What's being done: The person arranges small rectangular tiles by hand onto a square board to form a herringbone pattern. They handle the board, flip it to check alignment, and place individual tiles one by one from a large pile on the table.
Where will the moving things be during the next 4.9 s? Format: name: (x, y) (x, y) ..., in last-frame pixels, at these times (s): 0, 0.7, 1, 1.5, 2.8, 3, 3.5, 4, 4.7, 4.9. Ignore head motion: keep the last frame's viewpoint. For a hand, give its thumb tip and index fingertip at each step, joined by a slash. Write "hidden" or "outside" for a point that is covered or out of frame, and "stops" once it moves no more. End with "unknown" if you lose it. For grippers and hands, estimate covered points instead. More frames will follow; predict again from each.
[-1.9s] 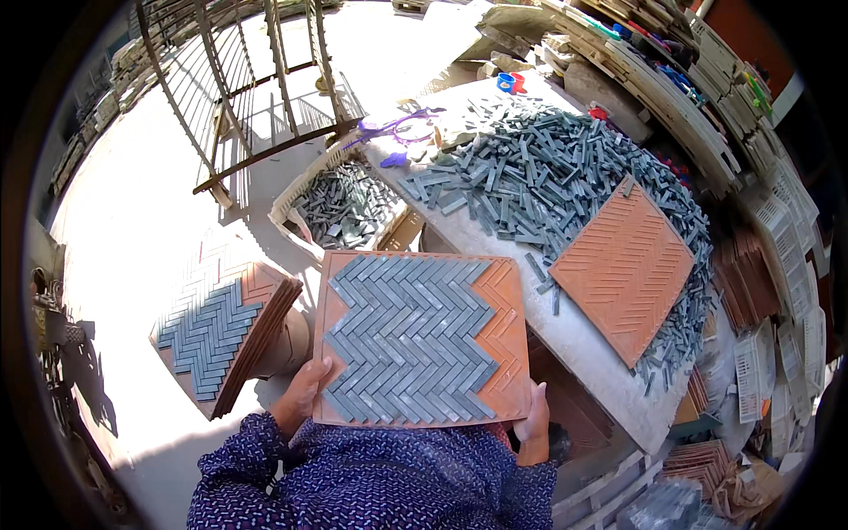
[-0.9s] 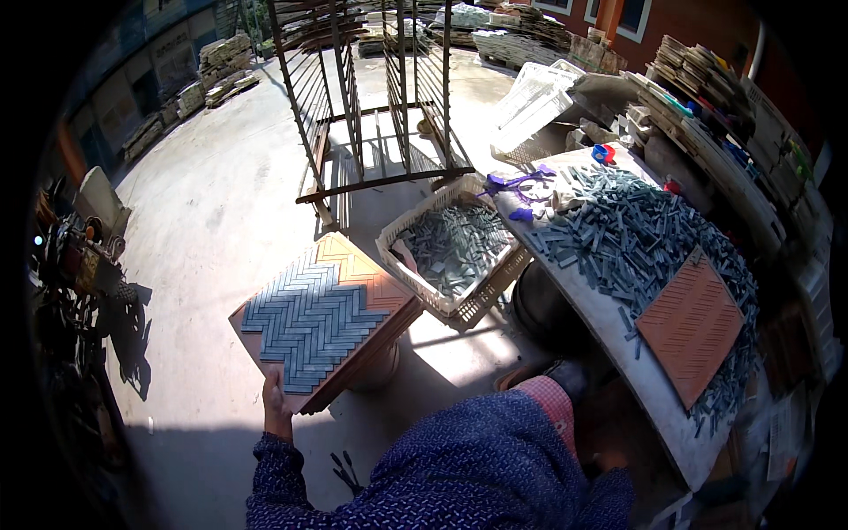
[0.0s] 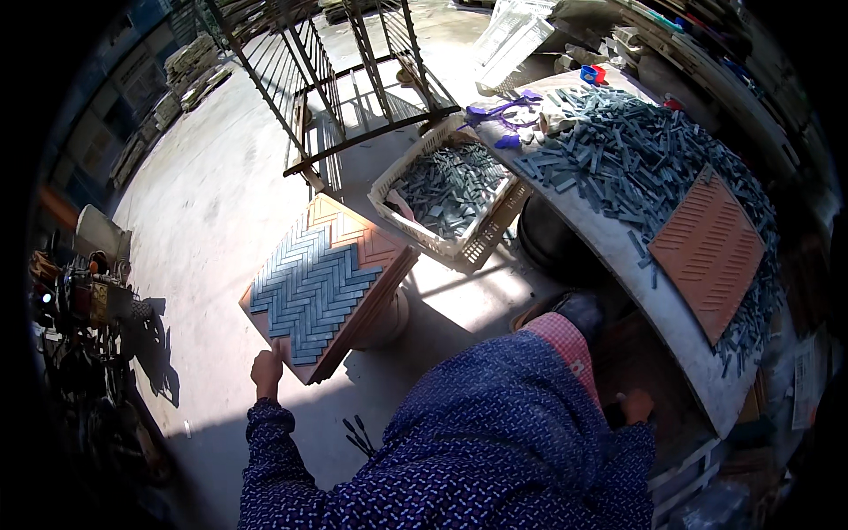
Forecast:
orange herringbone-grooved board: (708, 253) (708, 253) (708, 253) (708, 253) (716, 245) (727, 250) (678, 361) (621, 371) (620, 349) (630, 345)
single gray-green rectangular tile: (706, 174) (706, 174) (706, 174) (706, 174) (707, 169) (709, 170) (680, 254) (628, 272) (608, 258) (610, 260)
left hand: (275, 338)/(270, 360) (373, 287)/(346, 259) (375, 284)/(346, 257) (387, 289)/(355, 263) (554, 299)/(542, 300) (552, 299)/(544, 302) (598, 335)/(602, 322) (535, 343)/(538, 335) (604, 274)/(601, 259) (605, 268)/(599, 258)
right hand: (616, 396)/(629, 401) (616, 395)/(628, 402) (613, 389)/(624, 396) (619, 390)/(626, 395) (706, 299)/(695, 290) (714, 302)/(714, 296) (620, 446)/(620, 427) (598, 476)/(578, 462) (636, 435)/(641, 436) (654, 398)/(661, 398)

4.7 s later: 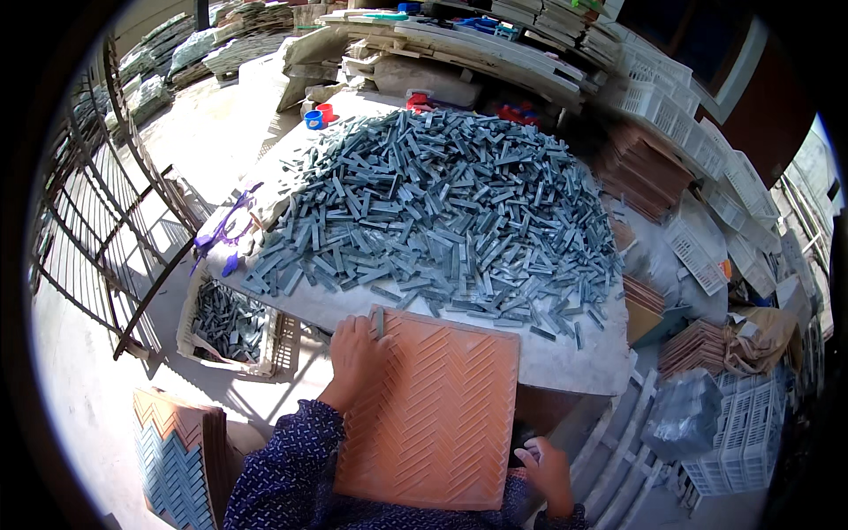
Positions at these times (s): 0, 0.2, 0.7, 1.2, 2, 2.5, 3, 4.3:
orange herringbone-grooved board: (432, 408) (436, 405) (434, 402) (435, 403) (434, 399) (444, 394) (448, 375) (435, 373)
single gray-green rectangular tile: (379, 322) (385, 319) (399, 353) (393, 367) hidden hidden hidden hidden
left hand: (382, 341)/(371, 328) (383, 332)/(372, 325) (392, 364)/(387, 356) (378, 373)/(392, 377) (279, 276)/(273, 264) (448, 257)/(431, 226) (445, 286)/(449, 257) (445, 304)/(433, 264)
right hand: (514, 455)/(524, 449) (510, 418)/(519, 412) (498, 408)/(504, 410) (503, 406)/(508, 408) (499, 406)/(503, 408) (489, 408)/(496, 408) (485, 402)/(493, 401) (452, 258)/(460, 236)

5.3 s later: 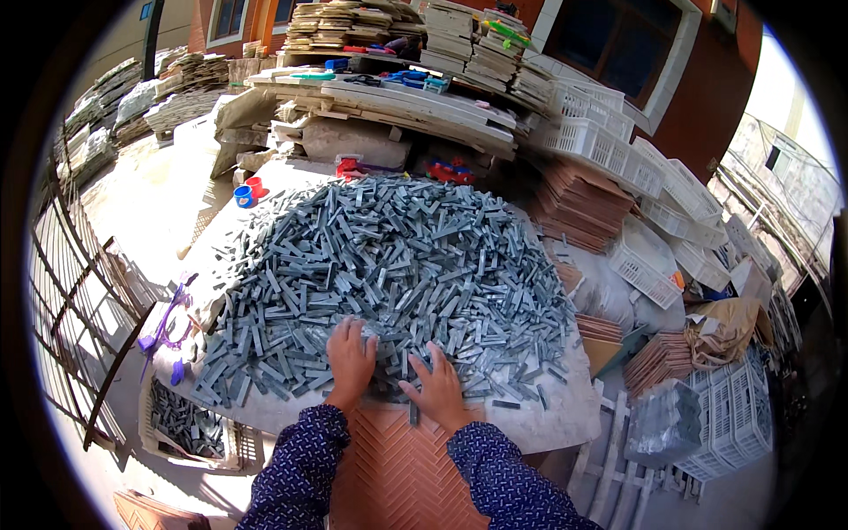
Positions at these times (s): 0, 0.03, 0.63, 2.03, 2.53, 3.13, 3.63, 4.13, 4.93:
bunch of gray rectangular tiles: hidden hidden hidden hidden hidden (401, 338) (403, 353) (404, 365) (410, 470)
left hand: (372, 339)/(360, 320) (368, 326)/(356, 307) (387, 319)/(395, 290) (376, 270)/(375, 246) (385, 315)/(387, 291) (388, 316)/(370, 294) (383, 328)/(379, 318) (393, 341)/(395, 332) outside/(407, 499)
right hand: (403, 383)/(413, 356) (404, 383)/(414, 357) (403, 382)/(414, 356) (386, 380)/(400, 353) (397, 379)/(412, 350) (406, 296)/(419, 281) (419, 328)/(423, 311) (420, 336)/(415, 331) (431, 520)/(435, 495)

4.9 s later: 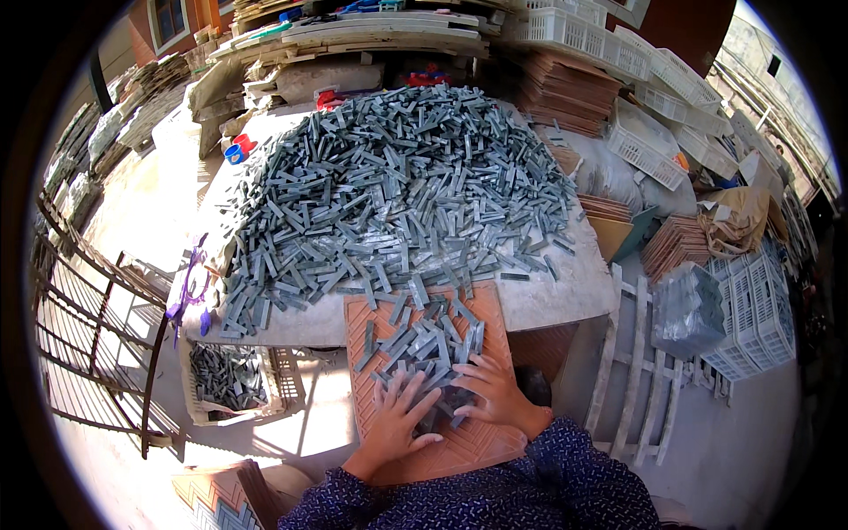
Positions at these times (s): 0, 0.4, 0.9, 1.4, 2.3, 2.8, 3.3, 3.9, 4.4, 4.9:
small gray rectangular tile: hidden hidden hidden hidden hidden hidden hidden hidden (475, 401) (481, 444)
left hand: (440, 432)/(430, 386) (425, 365)/(417, 328) (465, 421)/(464, 385) (440, 416)/(432, 392) (387, 353)/(377, 329) (424, 393)/(419, 356) (409, 402)/(405, 364) (413, 376)/(412, 340) (437, 410)/(436, 399) (471, 439)/(468, 429)
right hand: (457, 407)/(457, 378) (429, 361)/(425, 339) (468, 289)/(478, 280) (450, 419)/(453, 403) (474, 409)/(473, 396) (422, 365)/(420, 340) (453, 413)/(443, 387) (461, 378)/(459, 353) (476, 408)/(482, 390) (479, 449)/(480, 435)

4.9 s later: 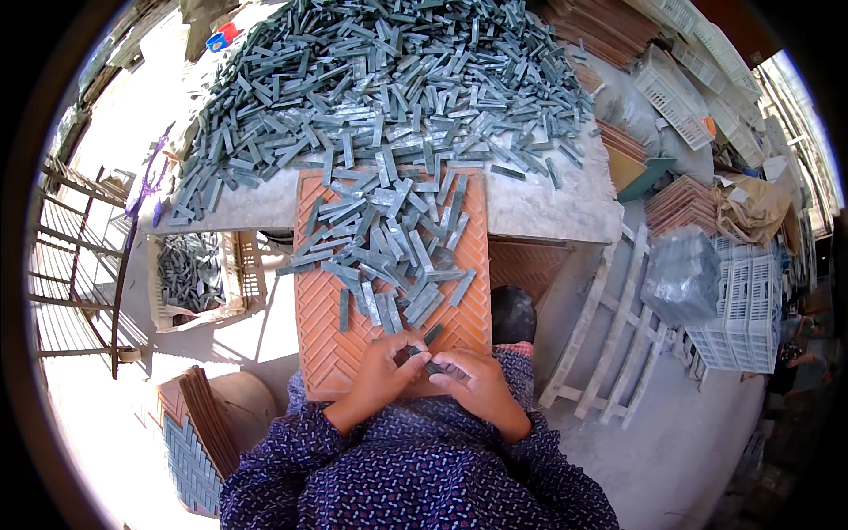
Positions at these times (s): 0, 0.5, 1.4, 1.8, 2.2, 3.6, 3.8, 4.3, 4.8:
small gray rectangular tile: (439, 370) (484, 357) (472, 353) stops
small gray rectangular tile: (432, 334) (434, 332) (452, 352) (446, 359) stops
small gray rectangular tile: (462, 288) (462, 288) (462, 288) (460, 288) (468, 328) (471, 342) stops
small gray rectangular tile: (447, 276) (447, 276) (447, 276) (447, 276) (447, 276) (449, 280) (469, 300) (473, 329) (470, 327)
left hand: (428, 361)/(426, 348) (428, 360)/(426, 336) (443, 373)/(444, 354) (434, 343)/(430, 328) (418, 329)/(419, 316) (428, 362)/(426, 347) (431, 363)/(428, 348) (431, 353)/(434, 347) (440, 378)/(430, 358)
right hand: (436, 376)/(440, 358) (486, 364)/(493, 353) (473, 359)/(478, 347) (470, 302)/(463, 291) (471, 332)/(467, 319) (461, 291)/(460, 273) (475, 311)/(477, 295) (482, 341)/(484, 326) (477, 339)/(483, 323)

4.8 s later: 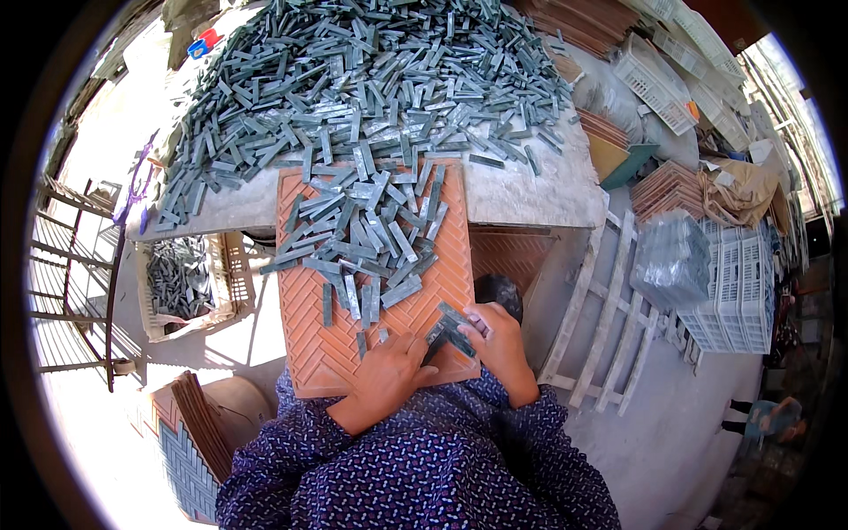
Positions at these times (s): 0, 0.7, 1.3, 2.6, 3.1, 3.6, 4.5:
small gray rectangular tile: hidden hidden hidden (471, 297) (455, 307) (447, 303) (455, 309)
small gray rectangular tile: hidden hidden hidden (432, 290) (427, 309) stops
left hand: (428, 370)/(417, 350) (410, 346)/(406, 339) (417, 347)/(421, 339) (419, 306)/(422, 285) (415, 328)/(413, 319) (416, 324)/(416, 314) (414, 321)/(421, 298)
right hand: (464, 329)/(469, 312) (464, 327)/(468, 311) (462, 321)/(464, 309) (476, 309)/(479, 300) (466, 314)/(465, 304) (447, 308)/(442, 295) (436, 264)/(432, 241)

